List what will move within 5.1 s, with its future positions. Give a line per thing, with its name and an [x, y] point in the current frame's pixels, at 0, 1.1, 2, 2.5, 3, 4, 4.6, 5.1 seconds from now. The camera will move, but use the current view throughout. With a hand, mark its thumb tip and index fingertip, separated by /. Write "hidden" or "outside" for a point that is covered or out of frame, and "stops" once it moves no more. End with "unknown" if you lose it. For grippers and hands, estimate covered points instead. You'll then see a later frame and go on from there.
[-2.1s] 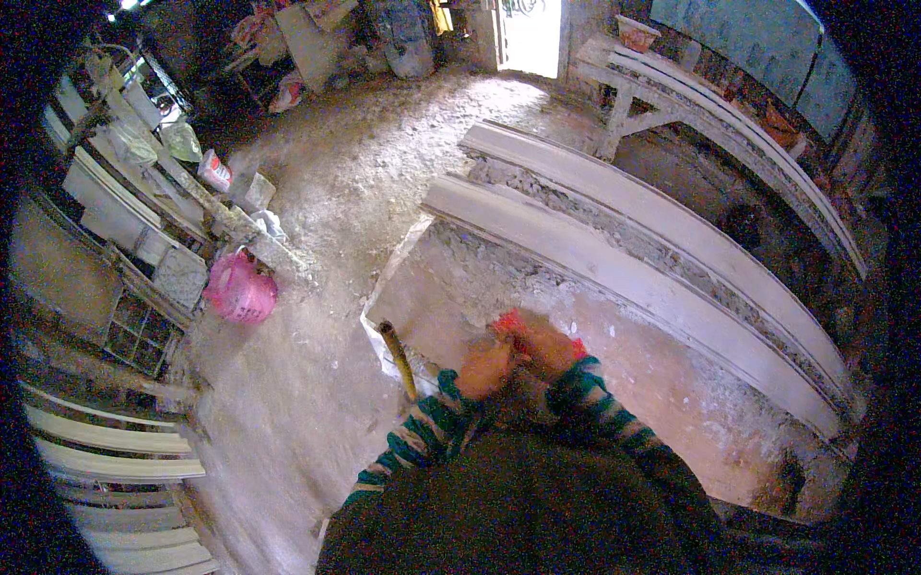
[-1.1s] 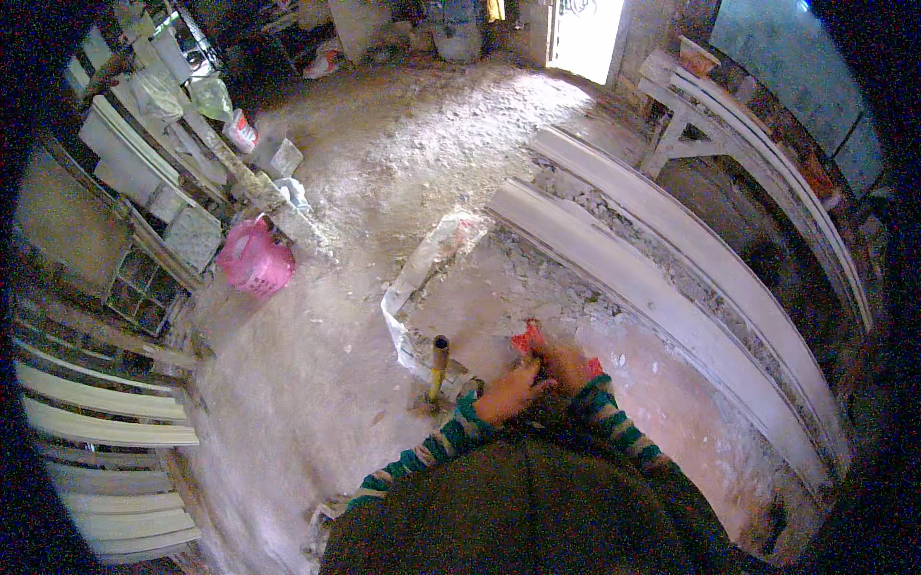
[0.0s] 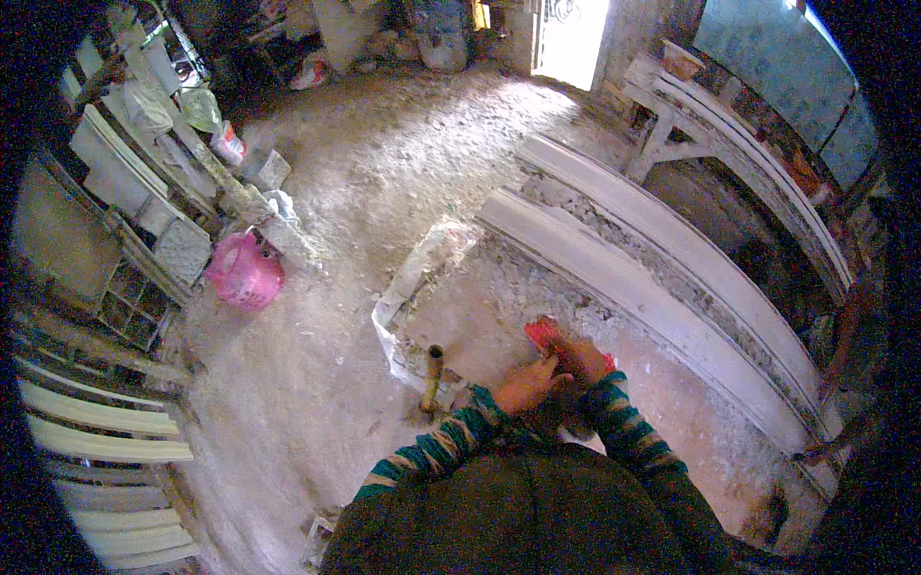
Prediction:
red hand brush: [564, 348] [607, 376] [580, 367] [575, 355] [583, 363] [584, 385] [577, 366] [581, 365]
left hand: [570, 379]/[557, 354] [608, 418]/[592, 397] [586, 399]/[563, 387] [580, 394]/[562, 384] [578, 385]/[563, 372] [579, 405]/[566, 382] [568, 384]/[560, 366] [571, 379]/[561, 360]
right hand: [549, 357]/[544, 331] [597, 375]/[589, 366] [561, 389]/[561, 353] [559, 376]/[565, 344] [564, 372]/[561, 355] [564, 376]/[558, 368] [557, 372]/[562, 358] [557, 370]/[557, 342]

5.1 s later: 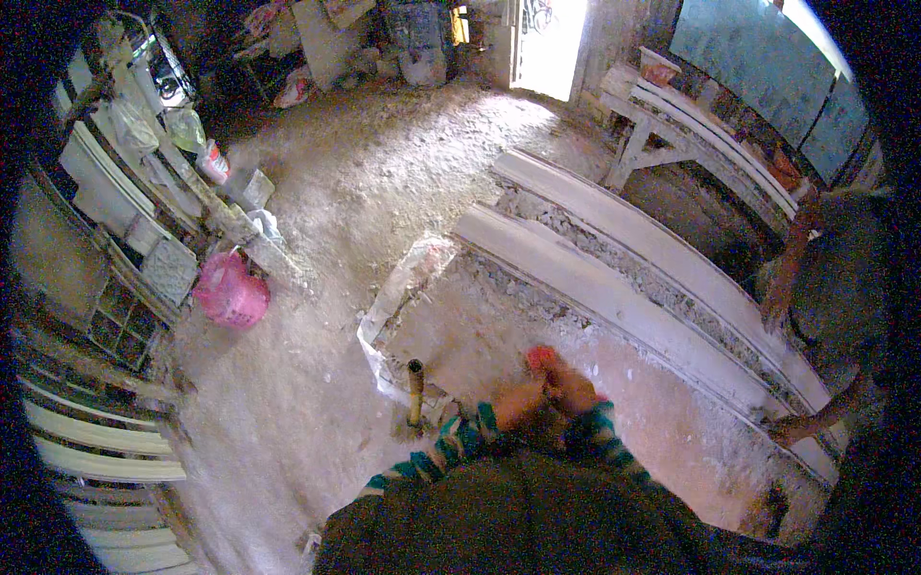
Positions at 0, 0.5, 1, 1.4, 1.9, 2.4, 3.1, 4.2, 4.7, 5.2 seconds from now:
red hand brush: [561, 374] [555, 377] [554, 379] [540, 364] [527, 337] [567, 355] [512, 301] [498, 310] [536, 315] [505, 313]
left hand: [552, 388]/[543, 370] [546, 397]/[536, 378] [542, 397]/[527, 383] [536, 372]/[525, 356] [527, 359]/[520, 341] [540, 387]/[545, 372] [500, 390]/[505, 370] [514, 406]/[521, 368] [520, 401]/[530, 374] [504, 390]/[516, 371]
right hand: [538, 379]/[537, 352] [538, 382]/[534, 364] [532, 368]/[529, 364] [527, 348]/[511, 353] [515, 347]/[507, 327] [545, 358]/[547, 334] [508, 315]/[508, 301] [505, 324]/[503, 292] [529, 332]/[535, 321] [501, 298]/[500, 328]

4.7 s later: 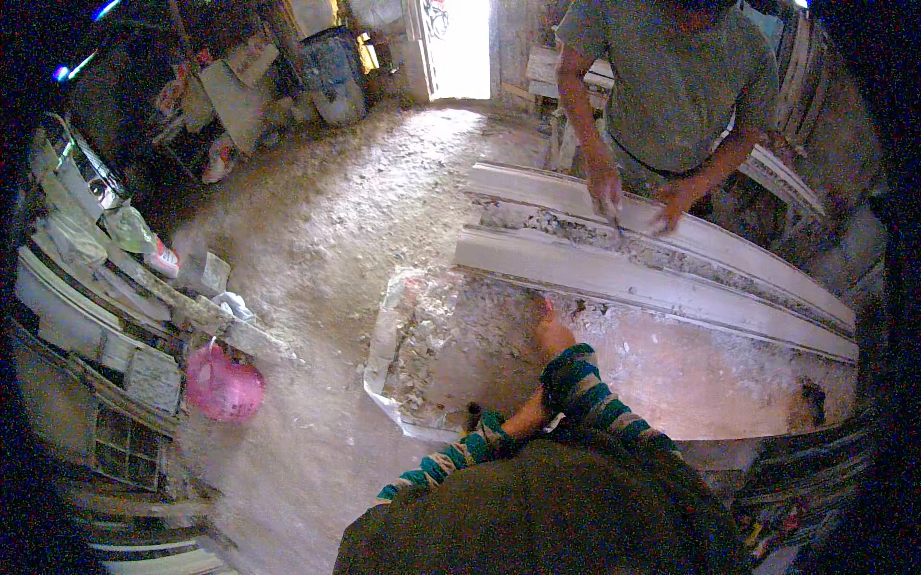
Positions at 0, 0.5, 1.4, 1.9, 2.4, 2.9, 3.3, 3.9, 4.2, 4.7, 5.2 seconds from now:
red hand brush: [547, 316] [524, 326] [467, 326] [451, 323] [486, 344] [491, 375] [450, 364] [465, 335] [473, 355] [499, 342] [494, 318]
left hand: [567, 401]/[566, 373] [554, 397]/[556, 375] [530, 396]/[527, 374] [536, 394]/[535, 373] [550, 424]/[552, 405] [560, 405]/[546, 373] [545, 359]/[523, 330] [543, 374]/[527, 345] [542, 374]/[527, 345] [561, 393]/[553, 364] [554, 402]/[543, 373]
right hand: [546, 334]/[548, 322] [519, 313]/[522, 341] [463, 334]/[455, 307] [465, 331]/[453, 313] [481, 364]/[471, 336] [503, 378]/[484, 379] [460, 358]/[447, 359] [464, 332]/[458, 333] [471, 348]/[464, 349] [495, 337]/[488, 329] [486, 324]/[487, 318]

